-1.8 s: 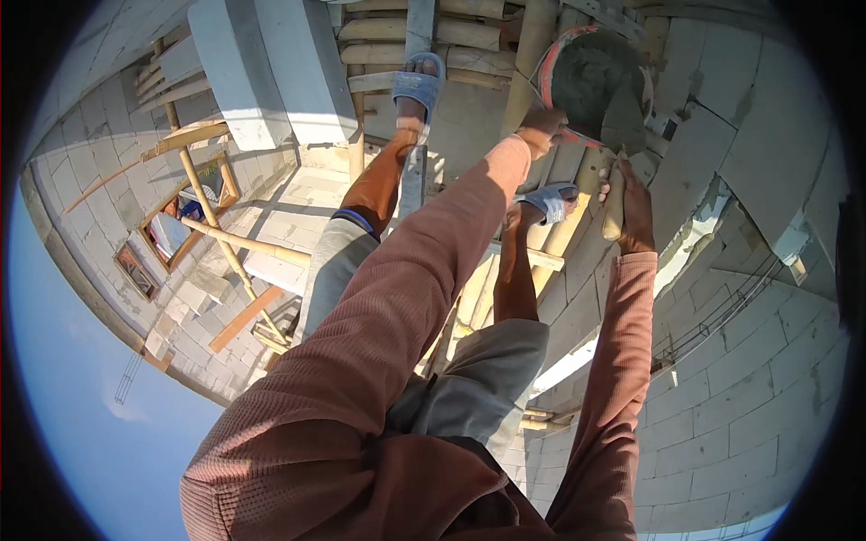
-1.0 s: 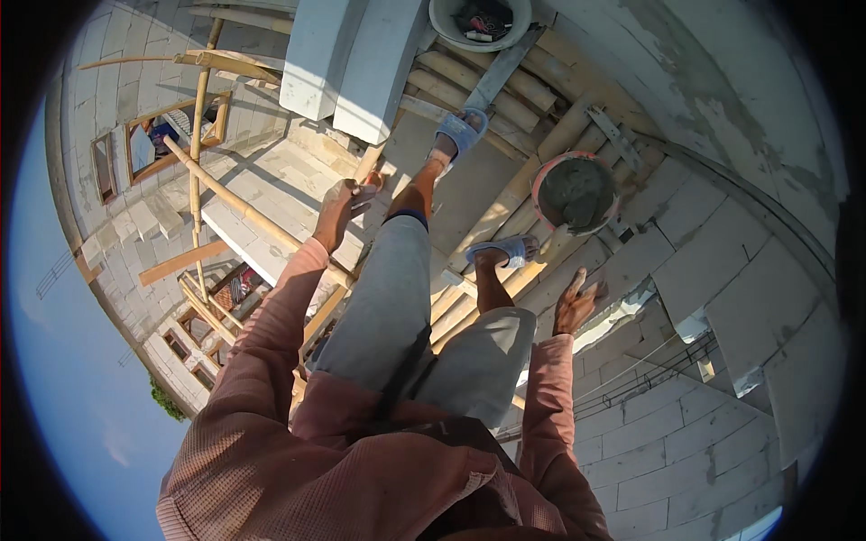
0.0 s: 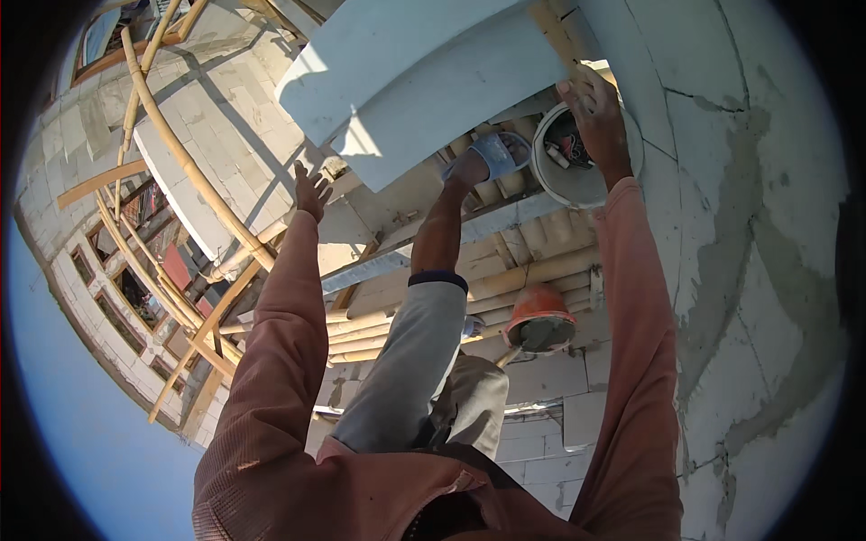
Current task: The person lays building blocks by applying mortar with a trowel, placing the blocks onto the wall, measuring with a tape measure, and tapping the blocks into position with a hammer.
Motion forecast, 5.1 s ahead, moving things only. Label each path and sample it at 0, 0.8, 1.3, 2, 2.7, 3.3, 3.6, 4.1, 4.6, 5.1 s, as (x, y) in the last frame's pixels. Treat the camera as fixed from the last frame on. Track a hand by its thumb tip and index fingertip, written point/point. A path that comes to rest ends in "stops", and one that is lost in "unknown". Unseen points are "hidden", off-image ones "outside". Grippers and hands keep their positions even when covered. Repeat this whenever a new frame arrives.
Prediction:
white lightweight concrete block: (392, 51) (417, 55) (424, 48) (404, 10) (418, 258) (500, 525) outside (464, 504) (471, 454) (473, 443)
left hand: (297, 163)/(305, 170) (289, 117)/(297, 126) (266, 100)/(275, 112) (336, 80)/(310, 26) (244, 238)/(261, 154) (460, 519)/(531, 516) outside (505, 480)/(499, 496) (533, 432)/(539, 440) (542, 424)/(552, 426)
right hand: (560, 96)/(573, 71) outside outside outside (521, 288)/(533, 224) (455, 516)/(498, 526) (421, 533)/(455, 537) (417, 498)/(439, 511) (431, 452)/(451, 464) (438, 443)/(458, 456)

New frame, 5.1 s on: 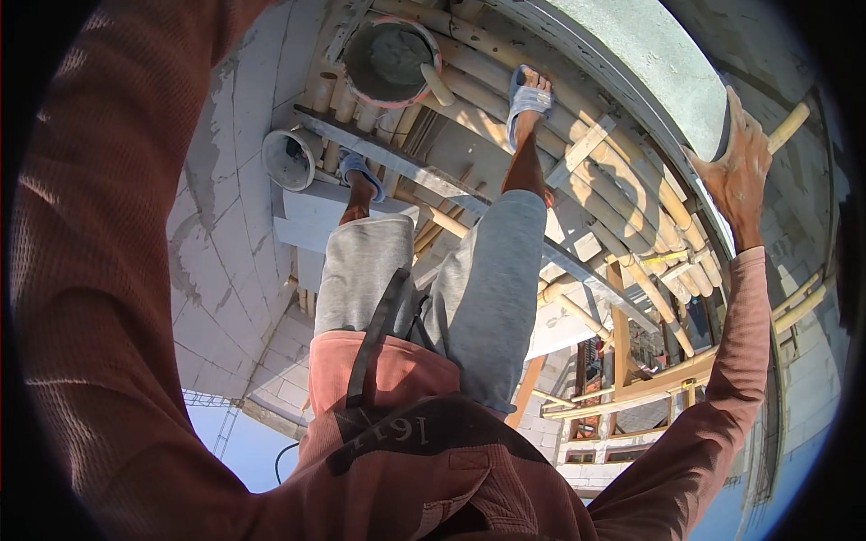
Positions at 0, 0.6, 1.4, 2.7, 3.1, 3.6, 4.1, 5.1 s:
white lightweight concrete block: (636, 61) (690, 129) (537, 5) (610, 48) (639, 71) (587, 6) stops
left hand: outside outside outside outside (716, 123)/(692, 85) outside outside (712, 127)/(703, 88)
right hand: (694, 146)/(729, 91) (701, 143)/(734, 88) (701, 161)/(733, 111) (707, 146)/(728, 123) (645, 296)/(640, 295) (641, 256)/(644, 261) (644, 245)/(641, 247) (636, 233)/(629, 233)

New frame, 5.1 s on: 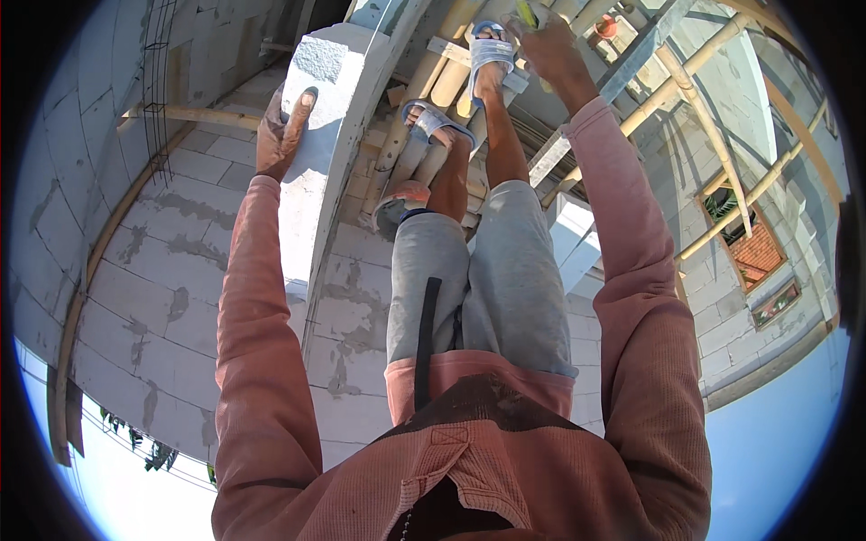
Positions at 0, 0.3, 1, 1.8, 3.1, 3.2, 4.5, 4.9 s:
yellow-handled claw hammer: (525, 14) (483, 37) (478, 90) (388, 245) (203, 157) (207, 158) (365, 59) (360, 102)
left hand: (311, 96)/(299, 83) (321, 130)/(288, 101) (319, 130)/(288, 96) (308, 301)/(313, 289) (317, 230)/(325, 196) (315, 229)/(323, 197) (335, 106)/(306, 87) (333, 109)/(301, 89)
right hand: (524, 37)/(531, 41) (466, 43)/(476, 33) (440, 58)/(446, 71) (464, 246)/(464, 226) (202, 181)/(213, 164) (207, 179)/(218, 163) (445, 86)/(451, 66) (423, 102)/(434, 80)

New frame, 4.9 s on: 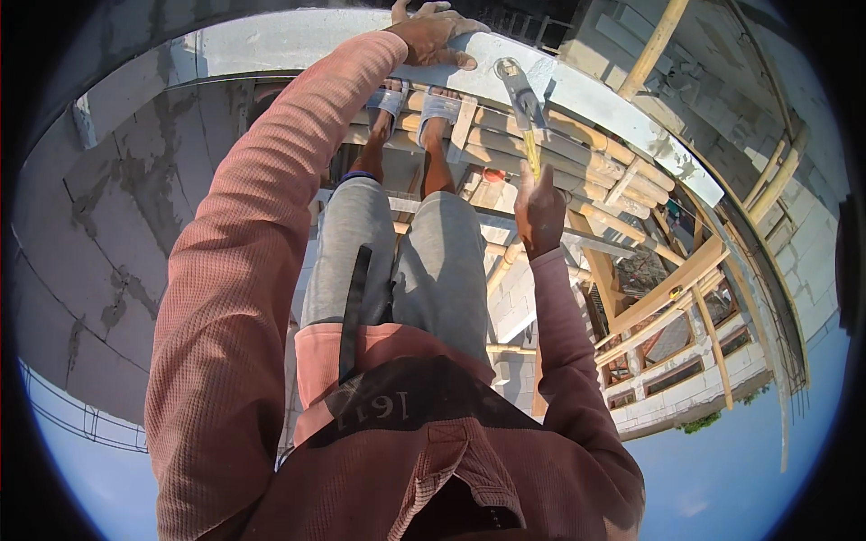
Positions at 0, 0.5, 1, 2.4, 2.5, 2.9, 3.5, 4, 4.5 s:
yellow-handled claw hammer: (528, 135) (553, 191) (564, 155) (527, 181) (526, 180) (537, 177) (539, 223) (597, 102) outside
left hand: (473, 67)/(479, 24) (468, 70)/(474, 29) (461, 67)/(471, 28) (462, 76)/(471, 45) (461, 76)/(469, 46) (454, 67)/(459, 43) (432, 19)/(430, 3) (294, 116)/(303, 106) (326, 40)/(320, 54)
right hand: (524, 173)/(539, 176) (532, 229)/(533, 233) (568, 168)/(549, 168) (527, 185)/(510, 200) (523, 185)/(506, 198) (534, 184)/(514, 194) (530, 251)/(520, 261) (603, 179)/(601, 168) (335, 16)/(354, 7)

